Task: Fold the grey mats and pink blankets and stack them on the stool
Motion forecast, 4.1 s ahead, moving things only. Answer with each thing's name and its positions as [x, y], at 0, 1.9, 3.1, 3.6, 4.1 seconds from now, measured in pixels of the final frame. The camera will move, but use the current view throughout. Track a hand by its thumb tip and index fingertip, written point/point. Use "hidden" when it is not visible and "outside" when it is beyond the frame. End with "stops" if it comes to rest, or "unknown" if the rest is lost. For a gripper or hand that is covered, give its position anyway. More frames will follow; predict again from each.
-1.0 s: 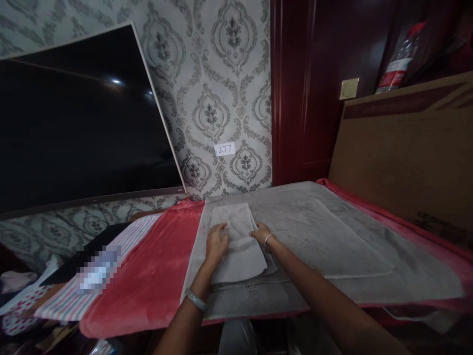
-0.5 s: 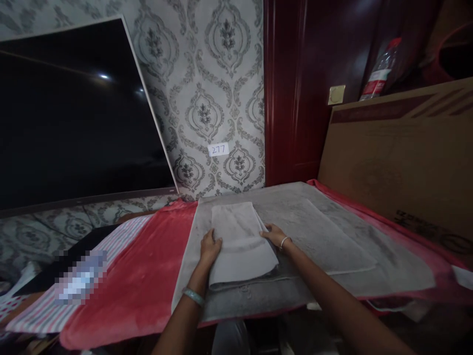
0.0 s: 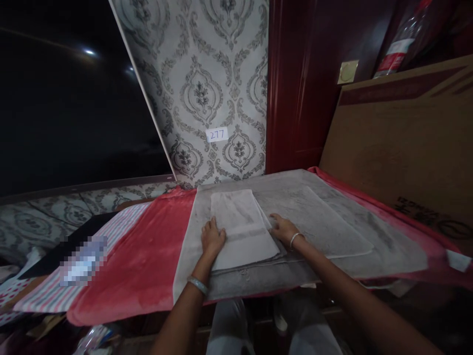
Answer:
left hand: [221, 229]/[213, 217] [214, 269]/[219, 241] [247, 216]/[248, 208] [257, 199]/[252, 193] [253, 208]/[250, 200]
right hand: [271, 231]/[268, 217] [262, 221]/[264, 224] [244, 239]/[246, 220] [243, 236]/[245, 219] [250, 240]/[247, 221]

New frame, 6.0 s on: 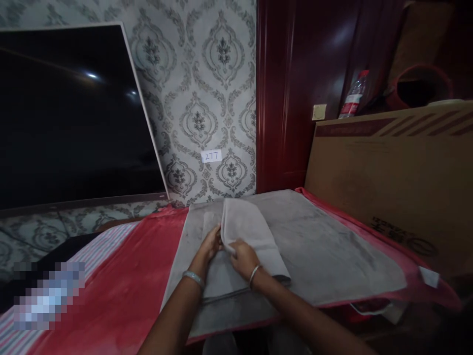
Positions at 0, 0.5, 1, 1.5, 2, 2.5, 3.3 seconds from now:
left hand: [223, 223]/[230, 229] [233, 232]/[232, 230] [224, 239]/[223, 239] [225, 241]/[224, 246] [222, 241]/[221, 242] [230, 236]/[228, 235] [219, 244]/[220, 236]
right hand: [234, 256]/[227, 250] [240, 277]/[229, 263] [237, 280]/[224, 267] [236, 275]/[223, 263] [233, 280]/[224, 265] [244, 285]/[242, 262] [249, 272]/[246, 254]

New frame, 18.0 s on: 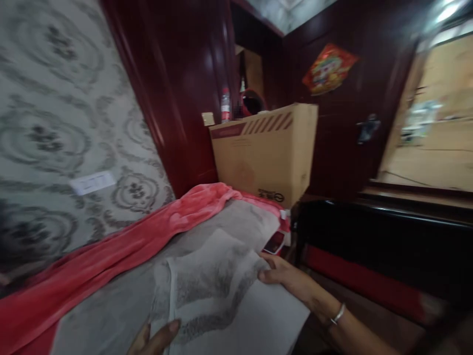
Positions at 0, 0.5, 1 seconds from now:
small grey mat: [218, 301] [401, 217] [400, 240]
right hand: [263, 281]/[243, 259] outside outside

